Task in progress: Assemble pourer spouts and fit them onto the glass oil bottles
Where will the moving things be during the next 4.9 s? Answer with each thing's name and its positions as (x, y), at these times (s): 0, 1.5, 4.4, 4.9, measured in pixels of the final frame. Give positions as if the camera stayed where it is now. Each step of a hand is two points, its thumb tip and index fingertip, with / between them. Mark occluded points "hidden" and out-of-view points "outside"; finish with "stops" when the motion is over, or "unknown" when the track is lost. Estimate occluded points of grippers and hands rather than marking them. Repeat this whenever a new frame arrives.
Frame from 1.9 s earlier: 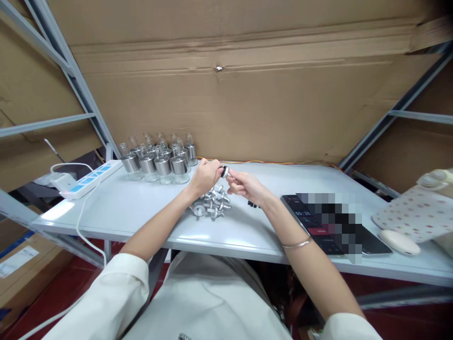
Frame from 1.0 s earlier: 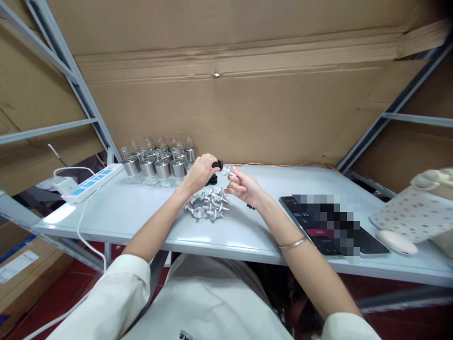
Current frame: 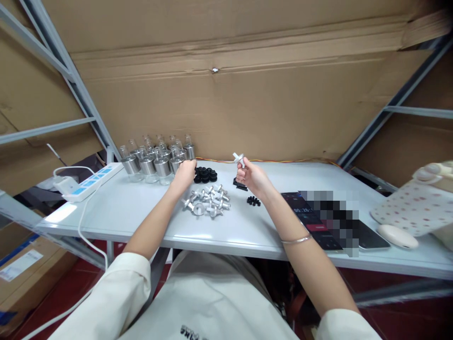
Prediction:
silver pourer spout: (240, 160) (214, 191) hidden hidden
right hand: (242, 156)/(240, 167) (219, 193)/(210, 191) unknown

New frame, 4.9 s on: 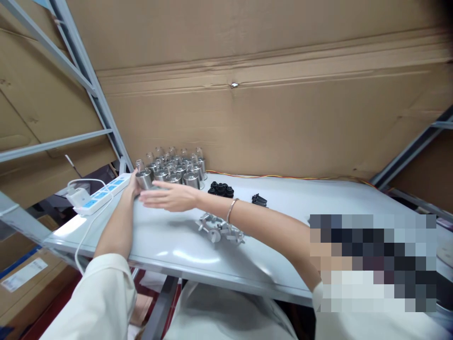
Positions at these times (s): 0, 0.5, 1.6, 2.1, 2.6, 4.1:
right hand: (166, 205)/(144, 207) (175, 203)/(159, 204) unknown

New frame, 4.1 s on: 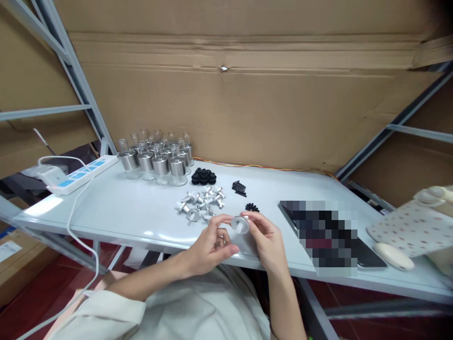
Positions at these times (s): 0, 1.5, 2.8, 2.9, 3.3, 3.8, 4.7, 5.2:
silver pourer spout: (239, 225) (237, 233) (233, 227) (233, 227) (234, 227) (231, 224) stops
left hand: (236, 247)/(231, 221) (240, 249)/(250, 241) (236, 240)/(244, 233) (236, 239)/(243, 232) (236, 240)/(244, 234) (237, 238)/(233, 212) (234, 237)/(234, 214) (233, 235)/(233, 212)
right hand: (245, 219)/(240, 216) (257, 222)/(260, 211) (243, 229)/(232, 225) (239, 231)/(228, 225) (245, 219)/(238, 220) (248, 219)/(247, 221) (241, 215)/(242, 215) (237, 219)/(240, 217)

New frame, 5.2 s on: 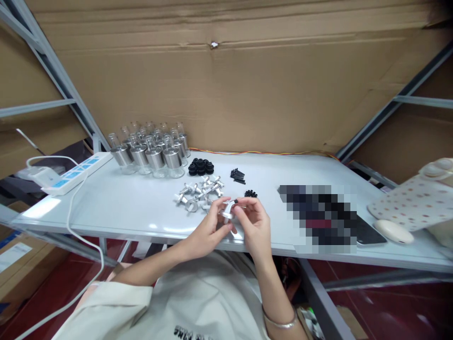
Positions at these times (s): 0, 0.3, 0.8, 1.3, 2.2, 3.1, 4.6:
silver pourer spout: (229, 211) (227, 210) (226, 211) (225, 207) (233, 205) (242, 204) (246, 204)
black ribbed stopper: hidden hidden hidden hidden hidden (198, 158) (223, 210)
left hand: (232, 223)/(231, 201) (228, 223)/(228, 198) (230, 226)/(231, 204) (231, 220)/(225, 198) (233, 224)/(229, 201) (197, 158)/(200, 161) (222, 209)/(223, 206)
right hand: (235, 207)/(238, 205) (221, 218)/(235, 202) (224, 219)/(232, 206) (223, 215)/(227, 201) (233, 212)/(240, 196) (241, 209)/(249, 197) (243, 209)/(256, 195)

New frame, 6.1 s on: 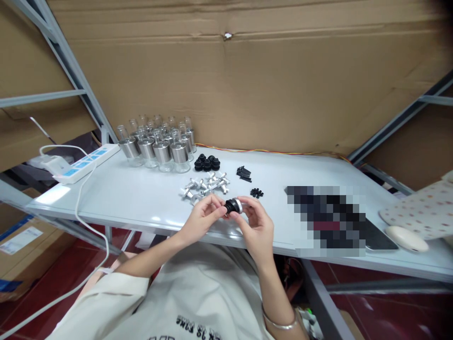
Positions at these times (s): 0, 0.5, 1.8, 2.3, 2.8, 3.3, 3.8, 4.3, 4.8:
silver pourer spout: (239, 205) (239, 207) (231, 207) (230, 209) (230, 209) (230, 207) (231, 207) (232, 207) (229, 202)
left hand: (229, 208)/(219, 213) (229, 210)/(220, 214) (232, 220)/(227, 207) (228, 221)/(227, 210) (227, 220)/(227, 208) (223, 212)/(227, 207) (225, 211)/(232, 205) (230, 219)/(238, 203) (227, 214)/(235, 199)
right hand: (232, 211)/(236, 202) (232, 215)/(236, 203) (228, 221)/(229, 209) (229, 222)/(228, 213) (231, 220)/(230, 210) (233, 217)/(230, 206) (231, 214)/(233, 205) (235, 213)/(235, 204) (245, 194)/(243, 190)

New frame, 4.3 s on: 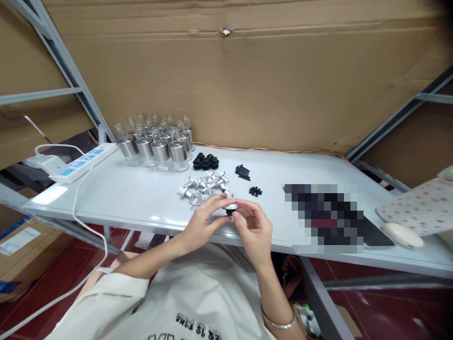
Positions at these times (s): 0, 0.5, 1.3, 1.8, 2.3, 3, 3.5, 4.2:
silver pourer spout: (231, 206) (228, 201) (229, 204) (229, 205) (233, 209) (237, 216) (236, 216) (233, 210)
black ribbed stopper: (230, 212) (227, 207) (228, 211) (229, 211) (232, 217) (235, 226) (234, 226) (232, 220)
thin black flip lid: hidden hidden (233, 190) hidden hidden (240, 197) stops
left hand: (229, 217)/(237, 202) (226, 212)/(234, 197) (228, 216)/(235, 201) (228, 216)/(236, 202) (231, 223)/(238, 209) (236, 233)/(235, 194) (236, 232)/(237, 194) (234, 227)/(235, 193)
right hand: (234, 212)/(234, 203) (244, 192)/(241, 188) (238, 206)/(235, 204) (240, 208)/(240, 214) (241, 205)/(238, 208) (242, 199)/(238, 193) (242, 202)/(235, 196) (243, 199)/(243, 195)

